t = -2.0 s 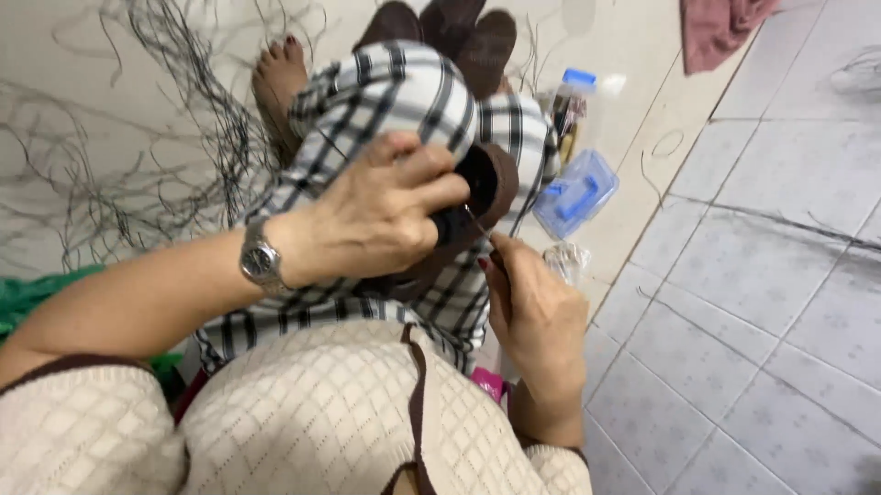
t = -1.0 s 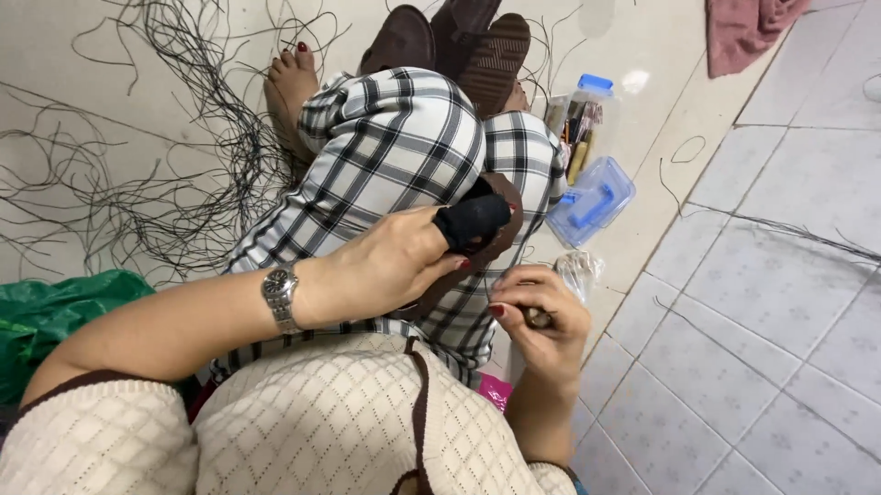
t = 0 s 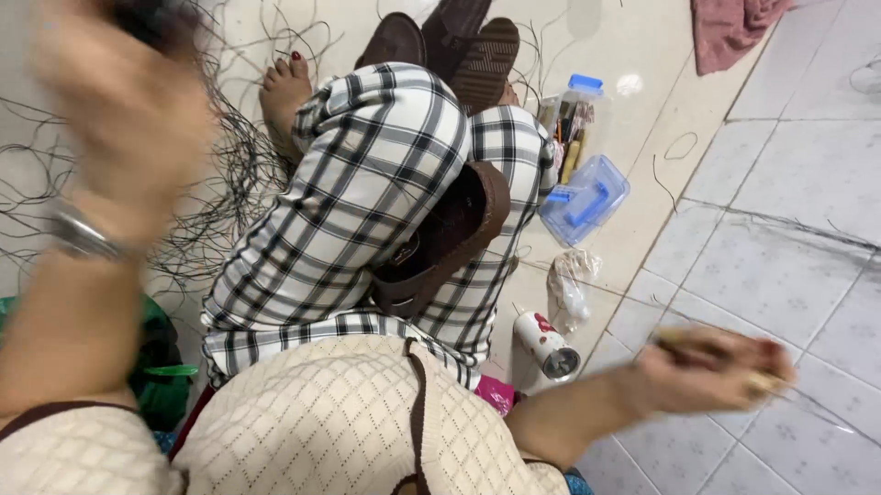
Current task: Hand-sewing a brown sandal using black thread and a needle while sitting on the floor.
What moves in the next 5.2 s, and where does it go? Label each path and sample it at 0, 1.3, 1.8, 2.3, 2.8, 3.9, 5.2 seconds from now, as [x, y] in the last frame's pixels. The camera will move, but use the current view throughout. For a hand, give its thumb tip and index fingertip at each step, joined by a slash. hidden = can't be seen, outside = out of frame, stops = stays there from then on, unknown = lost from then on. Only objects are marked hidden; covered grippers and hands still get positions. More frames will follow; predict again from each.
brown sandal: [443, 237] [451, 198] [458, 227] [455, 225] [455, 227] [452, 228] hidden
wooden-handled sewing awl: [709, 357] [510, 252] [510, 312] [507, 268] [501, 292] [506, 286] [494, 293]
black sewing thread: [585, 285] [471, 236] [448, 275] [428, 257] [426, 233] [433, 240] hidden
left hand: [217, 43]/[144, 22] [424, 269]/[390, 276] [413, 280]/[392, 297] [375, 281]/[352, 294] [232, 74]/[159, 84] [478, 213]/[448, 171] unknown
right hand: [750, 362]/[764, 354] [487, 230]/[525, 189] [479, 321]/[487, 330] [482, 265]/[508, 206] [495, 286]/[481, 254] [487, 293]/[477, 256] [483, 289]/[476, 261]

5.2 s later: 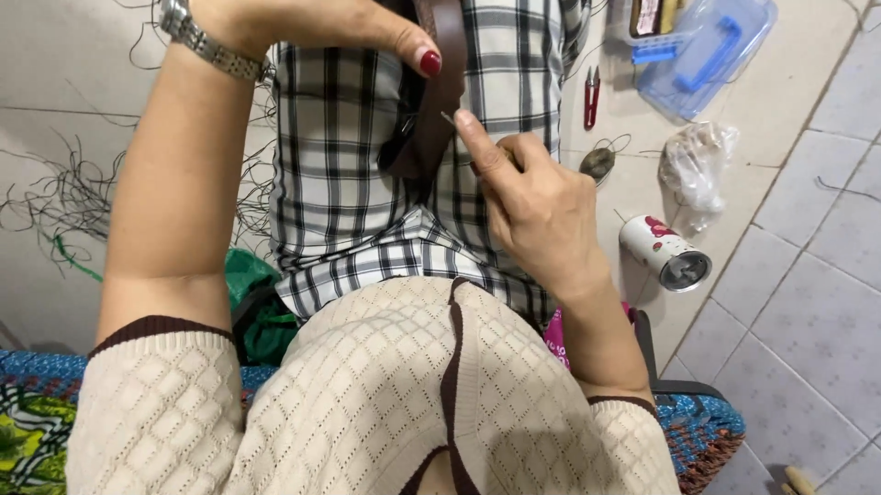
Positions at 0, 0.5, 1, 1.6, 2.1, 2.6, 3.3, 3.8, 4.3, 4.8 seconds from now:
brown sandal: hidden hidden [446, 81] [447, 103] [456, 98] [469, 82] [484, 106] [480, 92] [480, 88] [480, 83]
wooden-handled sewing awl: [498, 154] [497, 143] [506, 151] [507, 158] [508, 151] [503, 148] [534, 180] [552, 166] [551, 174] [584, 145]
black sewing thread: hidden hidden hidden hidden [458, 111] [453, 97] [481, 145] [492, 139] [482, 140] [508, 133]
right hand: [489, 155]/[460, 111] [484, 144]/[454, 101] [510, 158]/[477, 86] [520, 172]/[482, 107] [497, 138]/[485, 102] [506, 148]/[506, 126] [535, 194]/[503, 147] [494, 169]/[504, 154] [486, 184]/[497, 175] [534, 150]/[531, 147]

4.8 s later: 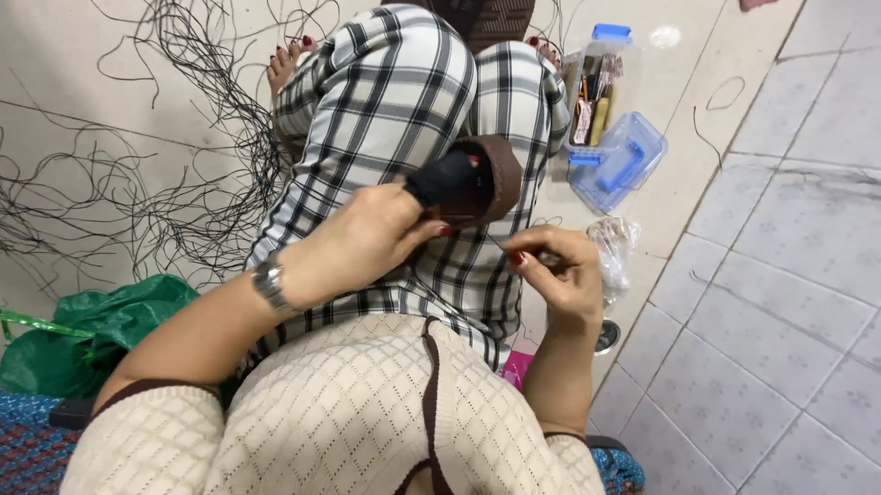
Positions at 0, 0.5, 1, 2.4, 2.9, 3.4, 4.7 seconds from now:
brown sandal: [471, 193] [455, 187] [465, 200] [487, 209] [493, 202] [488, 204] [456, 175]
wooden-handled sewing awl: [551, 258] [767, 333] [492, 265] [526, 271] [531, 268] [517, 265] [494, 232]
black sewing thread: [493, 241] [607, 276] [461, 237] hidden hidden hidden [440, 201]
left hand: [444, 228]/[437, 215] [129, 19]/outside [448, 221]/[407, 220] [444, 248]/[490, 161] [458, 225]/[475, 183] [462, 215]/[477, 178] [397, 219]/[381, 225]
right hand: [511, 255]/[509, 252] [822, 346]/[817, 329] [461, 248]/[469, 249] [514, 268]/[492, 235] [521, 284]/[502, 225] [517, 276]/[497, 233] [496, 233]/[495, 213]

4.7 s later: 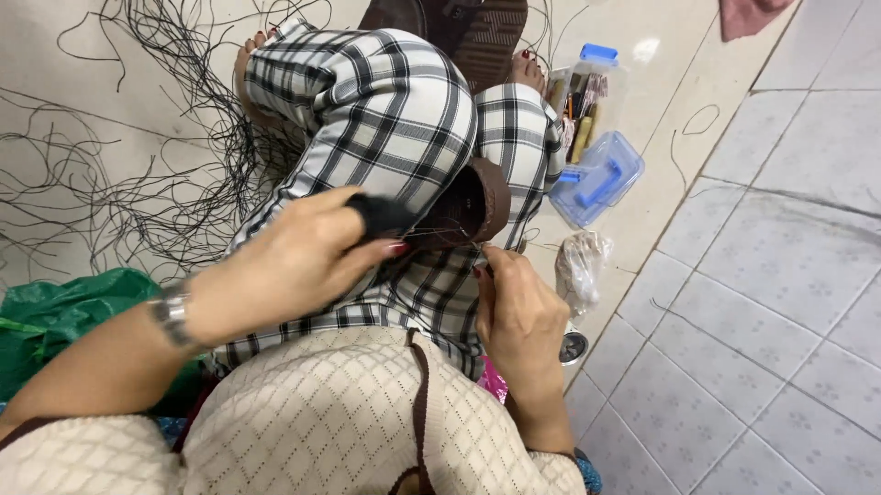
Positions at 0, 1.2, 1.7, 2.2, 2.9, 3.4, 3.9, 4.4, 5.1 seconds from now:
brown sandal: [452, 210] [452, 210] [474, 224] [466, 223] [479, 233] [472, 219] [470, 213] [474, 215] [480, 230]
wooden-handled sewing awl: [486, 264] [485, 277] [504, 288] [540, 287] [510, 293] [494, 282] [489, 269] [486, 271] [525, 306]
black sewing thread: [434, 231] [456, 254] [468, 254] [494, 252] hidden hidden [460, 237] [460, 243] [480, 280]
left hand: [389, 248]/[371, 253] [423, 277]/[437, 270] [435, 261]/[435, 252] [428, 264]/[426, 264] [441, 266]/[475, 203] [457, 247]/[452, 221] [438, 246]/[411, 247] [435, 252]/[444, 238] [451, 251]/[456, 245]
right hand: [488, 265]/[489, 246] [481, 271]/[481, 259] [498, 291]/[489, 258] [526, 289]/[533, 262] [504, 300]/[483, 256] [482, 280]/[486, 251] [493, 269]/[488, 255] [488, 267]/[488, 257] [478, 298]/[485, 289]

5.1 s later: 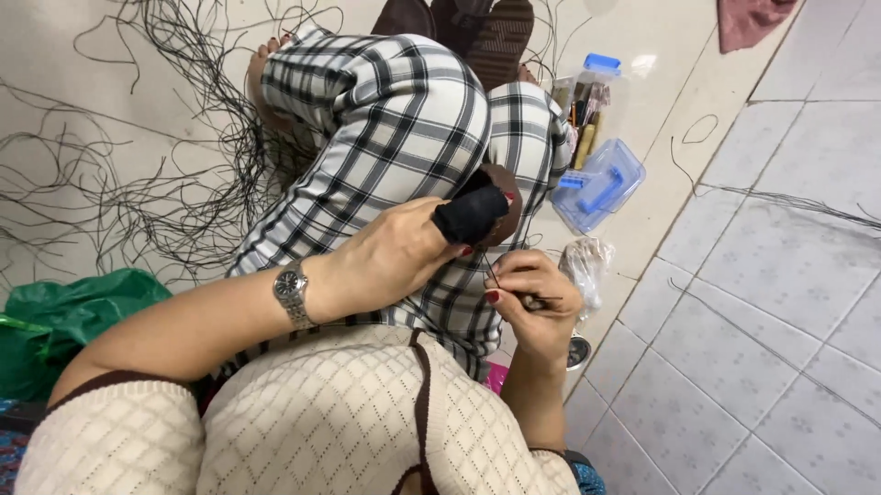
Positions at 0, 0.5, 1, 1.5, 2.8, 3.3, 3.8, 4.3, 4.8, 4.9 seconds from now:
brown sandal: [489, 223] [487, 223] [466, 204] [475, 210] [471, 187] [471, 187] [471, 187] [471, 187] [471, 187] [490, 188]
wooden-handled sewing awl: [531, 300] [548, 291] [723, 351] [517, 277] [712, 417] [672, 417] [618, 418] [598, 414] [607, 377] [649, 332]
black sewing thread: [489, 271] [498, 268] [615, 270] [472, 246] hidden hidden hidden hidden hidden hidden
left hand: [462, 240]/[467, 234] [449, 243]/[446, 244] outside [456, 225]/[419, 225] [372, 233]/[377, 245] [543, 273]/[518, 316] [554, 279]/[525, 321] [561, 279]/[544, 317] [533, 323]/[542, 269] [465, 251]/[475, 158]
right hand: [485, 291]/[492, 282] [512, 301]/[513, 300] [785, 351]/[791, 351] [483, 251]/[487, 253] outside unknown

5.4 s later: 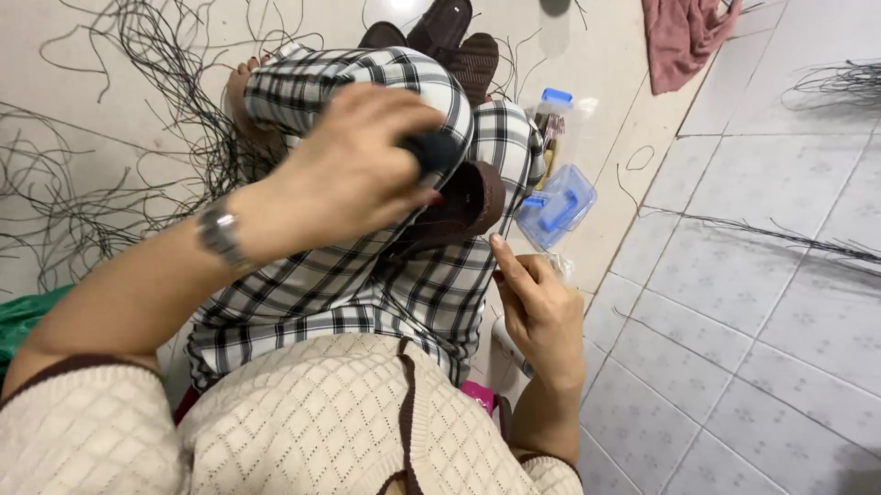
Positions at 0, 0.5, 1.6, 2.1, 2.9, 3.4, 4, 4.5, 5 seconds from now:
brown sandal: [452, 209] [448, 225] [465, 197] [463, 199] [454, 198] [456, 193] [463, 207] stops
wooden-handled sewing awl: [513, 275] [510, 273] [490, 252] [482, 253] [501, 256] [471, 238] [496, 261] [520, 299] [509, 290]
black sewing thread: hidden hidden [462, 214] [457, 221] [455, 226] [453, 214] [463, 235] [476, 249] [463, 254]
left hand: [426, 198]/[397, 190] [471, 212]/[456, 181] [415, 228]/[407, 235] [430, 221]/[443, 207] [415, 235]/[422, 224] [407, 239]/[415, 227] [425, 244]/[440, 227] [429, 263]/[427, 268] [444, 234]/[445, 222]
right hand: [504, 273]/[494, 236] [502, 268]/[484, 236] [485, 251]/[493, 222] [483, 249]/[479, 236] [494, 260]/[474, 219] [491, 256]/[484, 206] [497, 261]/[482, 235] [517, 313]/[496, 256] [470, 290]/[475, 287]

